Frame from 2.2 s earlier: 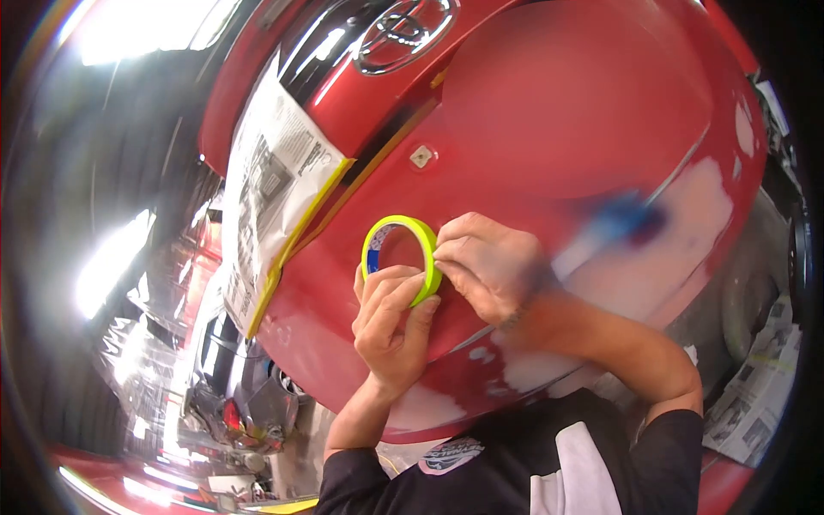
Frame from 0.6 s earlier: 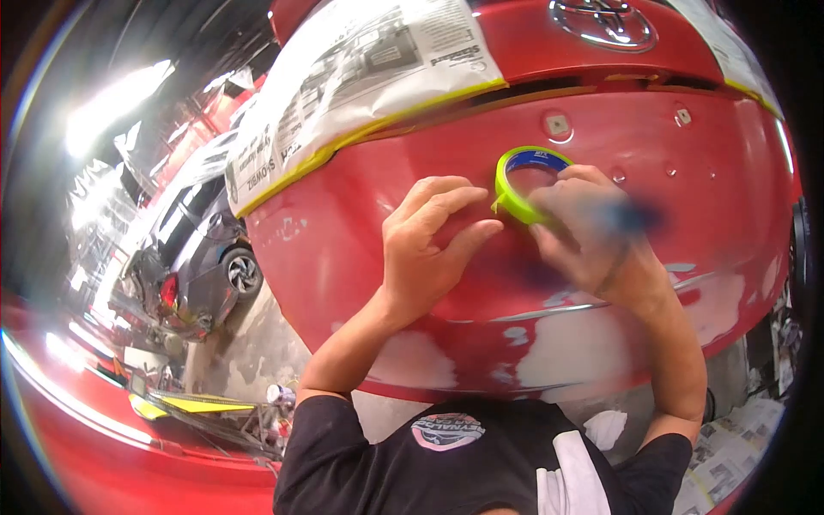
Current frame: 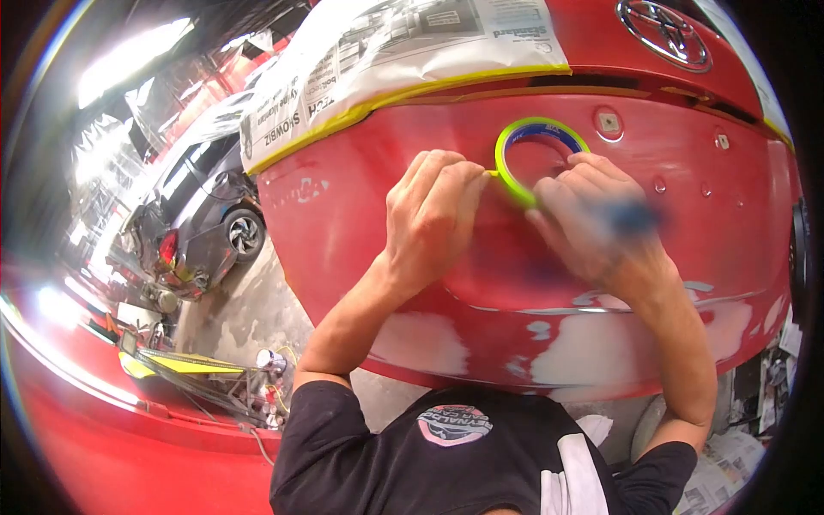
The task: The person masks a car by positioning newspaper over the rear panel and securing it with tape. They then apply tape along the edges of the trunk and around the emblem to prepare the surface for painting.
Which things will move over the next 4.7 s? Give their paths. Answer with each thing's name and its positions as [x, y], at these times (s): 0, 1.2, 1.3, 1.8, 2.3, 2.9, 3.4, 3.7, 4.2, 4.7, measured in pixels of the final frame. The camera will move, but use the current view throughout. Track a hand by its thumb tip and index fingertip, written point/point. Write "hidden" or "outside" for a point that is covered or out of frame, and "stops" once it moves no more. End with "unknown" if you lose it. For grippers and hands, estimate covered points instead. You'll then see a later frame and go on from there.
neon yellow masking tape roll: [543, 162] [591, 121] [590, 121] [597, 121] [667, 138] [731, 141] [731, 144] [731, 145] [731, 147] [733, 214]
left hand: [474, 173]/[475, 171] [401, 108]/[394, 101] [403, 108]/[395, 103] [408, 104]/[395, 102] [410, 104]/[396, 109] [409, 101]/[397, 109] [409, 103]/[395, 110] [404, 104]/[390, 109] [408, 104]/[400, 100] [413, 111]/[409, 108]
right hand: [541, 211]/[550, 195] [567, 142]/[581, 154] [568, 142]/[581, 153] [575, 141]/[589, 151] [669, 181]/[680, 169] [708, 141]/[721, 158] [700, 115]/[712, 138] [694, 122]/[711, 146] [705, 159]/[721, 189] [712, 222]/[721, 246]

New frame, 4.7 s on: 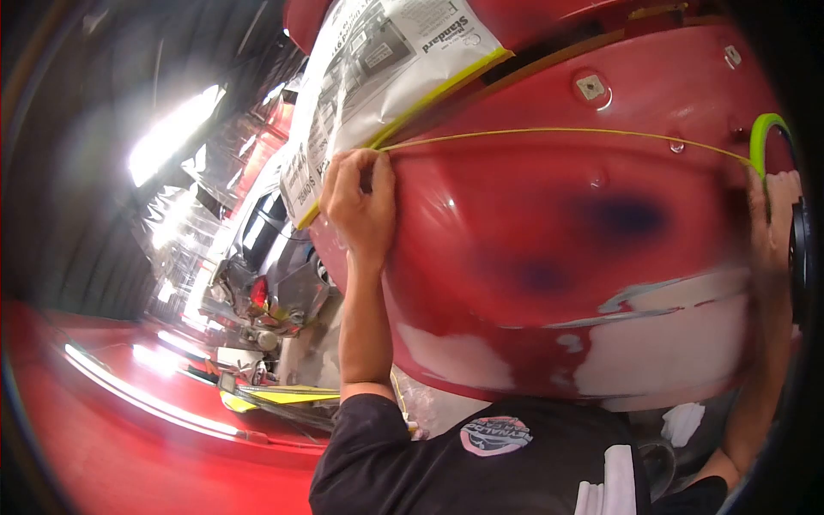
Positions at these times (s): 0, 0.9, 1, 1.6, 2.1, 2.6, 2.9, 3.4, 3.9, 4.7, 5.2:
left hand: [385, 155]/[379, 154] [408, 138]/[395, 139] [409, 137]/[396, 141] [410, 136]/[398, 148] [590, 55]/outside [625, 30]/outside [633, 28]/outside [628, 31]/outside [631, 32]/outside unknown
right hand: [749, 169]/[768, 199] [723, 56]/[756, 94] [715, 51]/[748, 84] unknown

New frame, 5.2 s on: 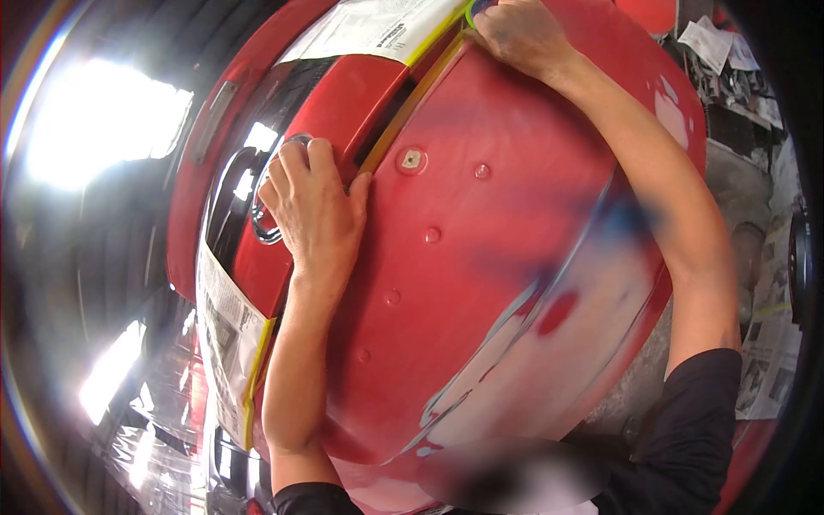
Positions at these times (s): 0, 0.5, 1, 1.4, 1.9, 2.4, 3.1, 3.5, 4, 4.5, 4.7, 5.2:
neon yellow masking tape roll: [482, 13] [473, 16] [481, 7] [482, 7] [483, 3] [523, 22] [604, 76] [612, 112] [561, 168] [527, 191] [509, 189] [388, 253]
left hand: [360, 178]/[326, 147] [390, 138]/[359, 97] [456, 37]/[432, 12] [456, 36]/[427, 10] [455, 28]/outside [454, 23]/outside [465, 21]/outside [412, 98]/[373, 28] [372, 175]/[328, 101] [318, 265]/[272, 205] [303, 289]/[251, 241] [275, 360]/[220, 338]
right hand: [478, 33]/[496, 35] [479, 31]/[493, 34] [481, 33]/[495, 37] [488, 28]/[500, 30] [484, 26]/[493, 28] outside [579, 84]/[606, 99] [599, 133]/[614, 136] [543, 188]/[553, 176] [513, 217]/[518, 199] [501, 216]/[503, 201] [395, 287]/[398, 275]

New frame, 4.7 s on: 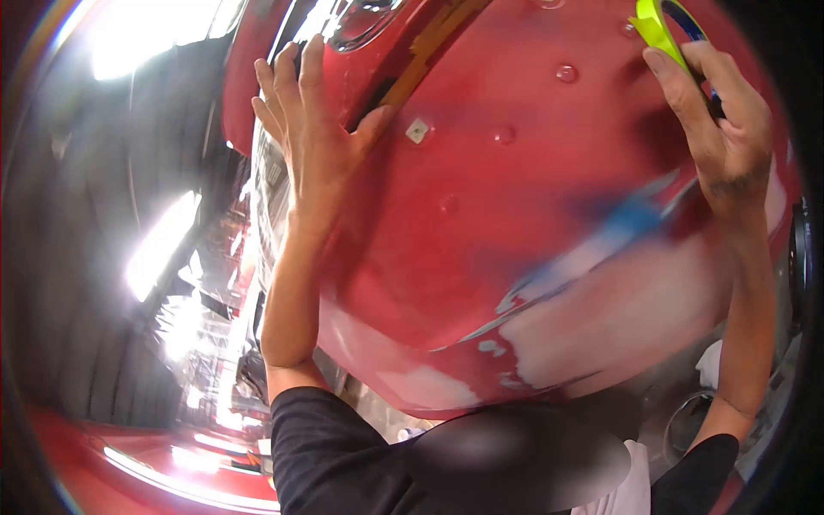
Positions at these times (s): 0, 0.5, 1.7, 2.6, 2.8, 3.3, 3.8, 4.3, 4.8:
neon yellow masking tape roll: [677, 45] [532, 51] [345, 238] [370, 134] [374, 131] [384, 129] outside hidden hidden
left hand: [385, 110]/[324, 37] [331, 203]/[266, 171] [326, 272]/[322, 274] [302, 245]/[300, 249] [302, 242]/[298, 245] [302, 240]/[298, 252] stops
right hand: [666, 69]/[666, 57] [531, 101]/[538, 86] [373, 269]/[363, 256] [373, 168]/[393, 157] [378, 166]/[398, 154] [397, 168]/[410, 155] outside unknown

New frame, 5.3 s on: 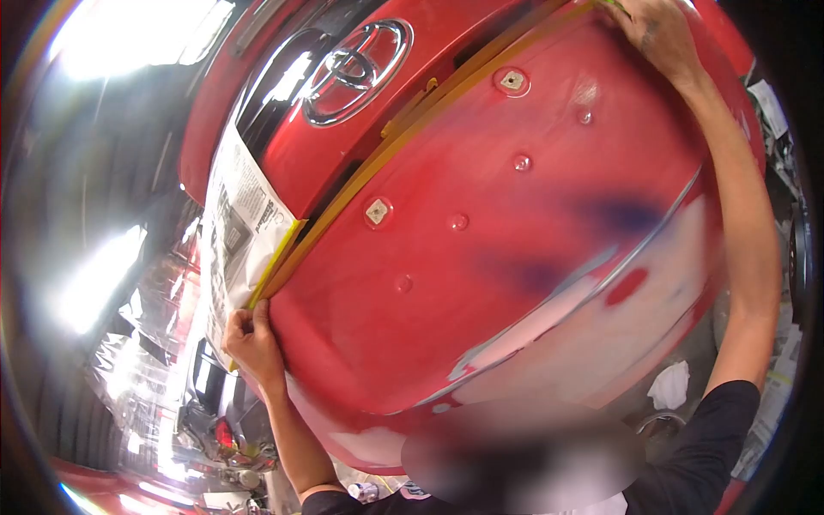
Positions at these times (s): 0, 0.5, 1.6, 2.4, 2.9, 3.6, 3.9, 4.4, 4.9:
neon yellow masking tape roll: [610, 5] outside outside outside outside outside outside outside [690, 35]
left hand: [258, 301]/[259, 320] [259, 301]/[258, 319] [260, 302]/[258, 320] [475, 115]/[463, 67] outside outside outside outside outside
right hand: [607, 4]/[632, 18] outside/[615, 6] outside/[615, 3] outside outside/[616, 6] outside outside outside unknown

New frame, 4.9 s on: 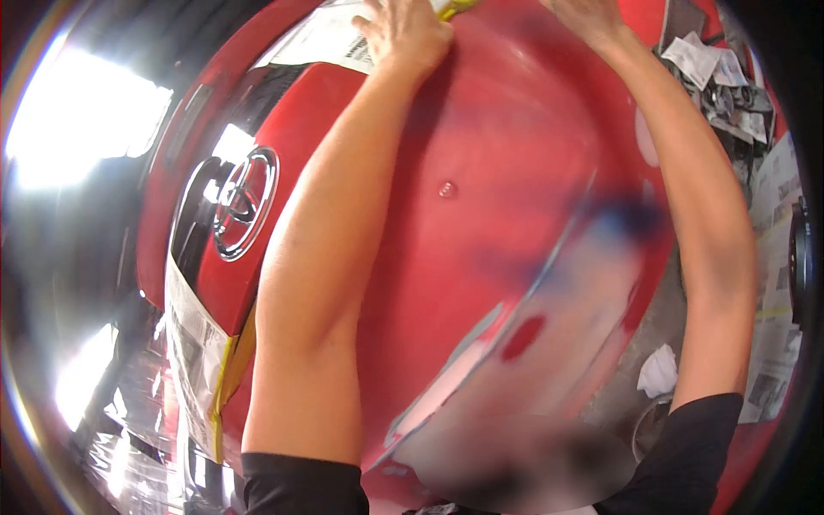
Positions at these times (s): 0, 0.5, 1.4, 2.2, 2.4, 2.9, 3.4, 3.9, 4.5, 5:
neon yellow masking tape roll: [545, 50] [597, 95] [545, 212] [445, 232] [391, 257] [284, 383] [270, 400] [275, 349] [235, 355] [240, 350]
left hand: [433, 18]/outside [438, 33]/outside [308, 205]/[279, 127] [237, 370]/[187, 329] [230, 394]/[171, 366] [257, 429]/[231, 411] [273, 428]/[265, 426] [231, 421]/[230, 425] [221, 415]/[220, 418] [222, 411]/[219, 413]
right hand: outside [585, 101]/[609, 135] [534, 216]/[558, 249] [469, 258]/[447, 241] [411, 282]/[415, 281] [299, 414]/[301, 398] [287, 435]/[290, 422] [303, 369]/[291, 365] [244, 374]/[245, 367] [251, 371]/[252, 361]

